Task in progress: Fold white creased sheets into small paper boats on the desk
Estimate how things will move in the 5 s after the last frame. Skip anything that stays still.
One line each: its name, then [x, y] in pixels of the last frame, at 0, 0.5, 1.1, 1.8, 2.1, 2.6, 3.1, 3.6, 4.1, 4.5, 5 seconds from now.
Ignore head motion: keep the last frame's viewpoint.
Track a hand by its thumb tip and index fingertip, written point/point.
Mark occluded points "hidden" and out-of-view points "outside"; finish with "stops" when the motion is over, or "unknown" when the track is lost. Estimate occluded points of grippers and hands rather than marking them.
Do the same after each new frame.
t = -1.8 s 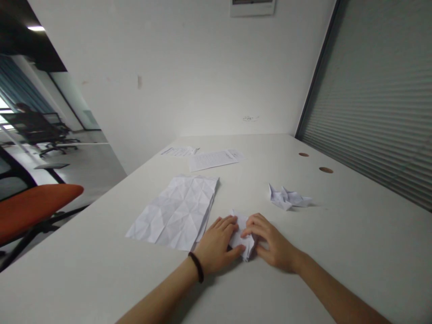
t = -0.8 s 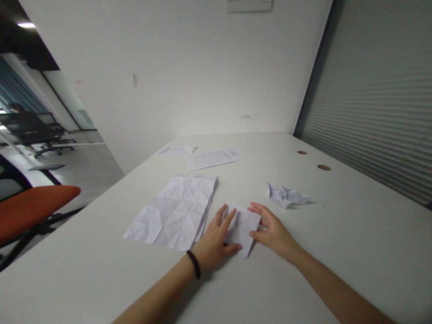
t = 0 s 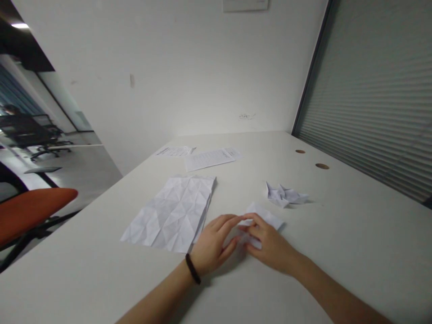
white creased paper for a boat: [260, 222] [249, 234] [252, 241] [248, 237] [250, 235] [248, 240] [248, 243] [239, 238] [244, 235] [243, 238] [243, 231]
left hand: [236, 238]/[243, 218] [247, 266]/[249, 239] [248, 263]/[247, 254] [237, 251]/[241, 227] [237, 247]/[239, 235] [229, 230]/[227, 235] [235, 237]/[238, 219] [227, 220]/[227, 217] [224, 229]/[233, 223] [230, 246]/[239, 238] [231, 233]/[239, 226]
right hand: [250, 238]/[238, 228] [257, 233]/[242, 230] [254, 238]/[247, 238] [257, 239]/[247, 234] [268, 242]/[252, 236] [255, 226]/[251, 226] [250, 233]/[248, 220] [250, 219]/[253, 202] [248, 232]/[245, 229] [251, 237]/[241, 235] [255, 229]/[242, 226]

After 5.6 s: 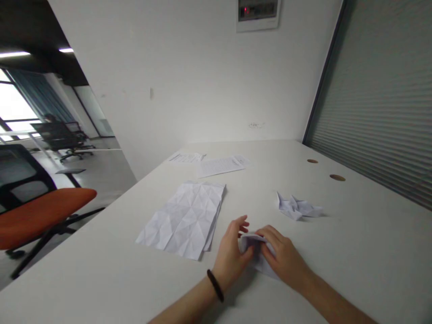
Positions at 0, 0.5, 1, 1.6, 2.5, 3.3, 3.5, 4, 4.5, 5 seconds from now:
white creased paper for a boat: [256, 252] [248, 248] [245, 245] [246, 258] [253, 244] [256, 247] [250, 253] [248, 235] [246, 239] [247, 241]
left hand: [247, 247]/[249, 220] [243, 258]/[251, 239] [242, 247]/[242, 250] [238, 256]/[242, 230] [248, 255]/[252, 257] [248, 250]/[256, 236] [248, 250]/[252, 238] [247, 247]/[243, 217] [237, 242]/[249, 226] [245, 250]/[248, 249]
right hand: [265, 245]/[254, 240] [260, 250]/[252, 246] [251, 248]/[251, 250] [248, 246]/[243, 239] [260, 253]/[252, 252] [258, 248]/[255, 242] [255, 246]/[253, 242] [246, 243]/[242, 227] [256, 240]/[244, 230] [253, 248]/[250, 247]

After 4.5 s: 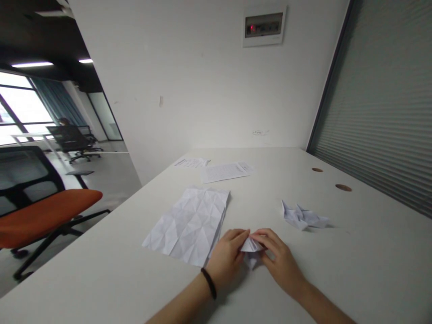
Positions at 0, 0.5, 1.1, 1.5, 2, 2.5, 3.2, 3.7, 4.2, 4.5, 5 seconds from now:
white creased paper for a boat: [251, 248] [252, 250] [251, 252] [254, 258] [258, 262] [260, 265] [259, 264] [254, 261] [254, 253] [258, 246] [261, 259]
left hand: [242, 250]/[254, 234] [250, 258]/[253, 258] [244, 249]/[247, 236] [251, 249]/[253, 238] [254, 250]/[258, 252] [257, 258]/[259, 244] [257, 271]/[257, 247] [257, 260]/[253, 238] [254, 251]/[256, 243] [247, 248]/[254, 245] [256, 265]/[259, 266]
right hand: [261, 249]/[249, 238] [258, 257]/[255, 256] [254, 246]/[250, 240] [257, 254]/[252, 244] [262, 255]/[270, 264] [266, 260]/[265, 259] [265, 265]/[267, 268] [257, 258]/[264, 264] [254, 251]/[257, 244] [255, 254]/[258, 242] [265, 265]/[259, 265]

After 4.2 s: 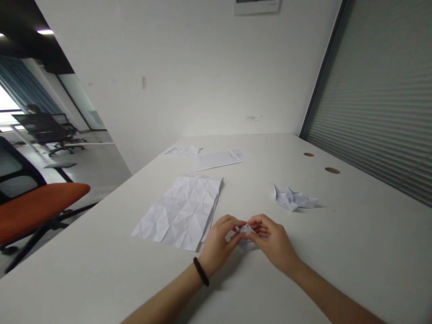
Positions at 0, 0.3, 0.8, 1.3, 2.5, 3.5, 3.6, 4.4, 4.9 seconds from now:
white creased paper for a boat: [246, 235] [250, 229] [254, 241] [250, 236] [261, 253] [253, 242] [254, 242] [247, 225] [274, 207]
left hand: [245, 233]/[247, 226] [239, 231]/[245, 227] [247, 246]/[250, 246] [246, 235]/[246, 241] [254, 246]/[246, 245] [247, 238]/[248, 240] [246, 238]/[248, 242] [226, 223]/[227, 226] [211, 219]/[210, 202]
right hand: [245, 233]/[248, 226] [246, 236]/[250, 225] [256, 245]/[250, 245] [254, 236]/[257, 244] [254, 244]/[254, 241] [254, 242]/[250, 238] [254, 240]/[253, 241] [265, 223]/[265, 228] [285, 210]/[284, 211]

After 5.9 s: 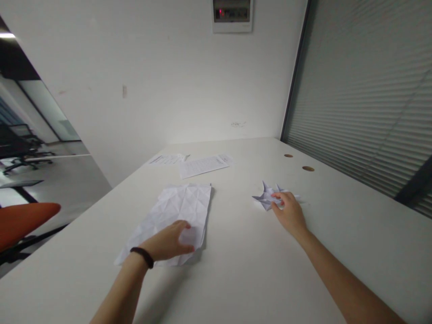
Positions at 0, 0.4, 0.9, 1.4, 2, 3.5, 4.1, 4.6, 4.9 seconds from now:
white creased paper sheet: [171, 221] [171, 221] [174, 214] [238, 233] [238, 229] [244, 243] [244, 241] [229, 215] [229, 221]
left hand: [191, 248]/[191, 228] [195, 273]/[196, 226] [205, 219]/[209, 215] [225, 239]/[226, 215] [209, 222]/[200, 203] [241, 272]/[241, 235] [240, 266]/[241, 230] [219, 226]/[218, 204] [232, 257]/[236, 232]
right hand: [273, 202]/[271, 197] [263, 208]/[259, 207] [255, 212]/[252, 210] [257, 221]/[250, 201] [259, 216]/[258, 195] [255, 231]/[251, 210] [255, 221]/[254, 202] [255, 234]/[248, 237] [258, 243]/[238, 238]

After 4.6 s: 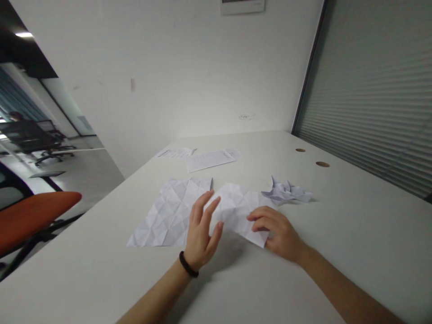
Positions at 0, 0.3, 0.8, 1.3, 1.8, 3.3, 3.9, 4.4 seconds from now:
white creased paper sheet: [235, 212] [235, 218] [237, 224] [239, 233] [242, 234] [249, 227] [249, 240] [246, 245]
left hand: [224, 221]/[223, 199] [238, 252]/[243, 227] [222, 251]/[239, 227] [232, 233]/[233, 218] [246, 253]/[245, 231] [248, 257]/[248, 240] [250, 262]/[249, 238] [244, 268]/[247, 234]
right hand: [262, 231]/[254, 234] [265, 241]/[244, 234] [255, 226]/[247, 222] [251, 242]/[242, 236] [251, 241]/[243, 227] [260, 211]/[258, 201] [269, 218]/[256, 204] [268, 226]/[254, 225]

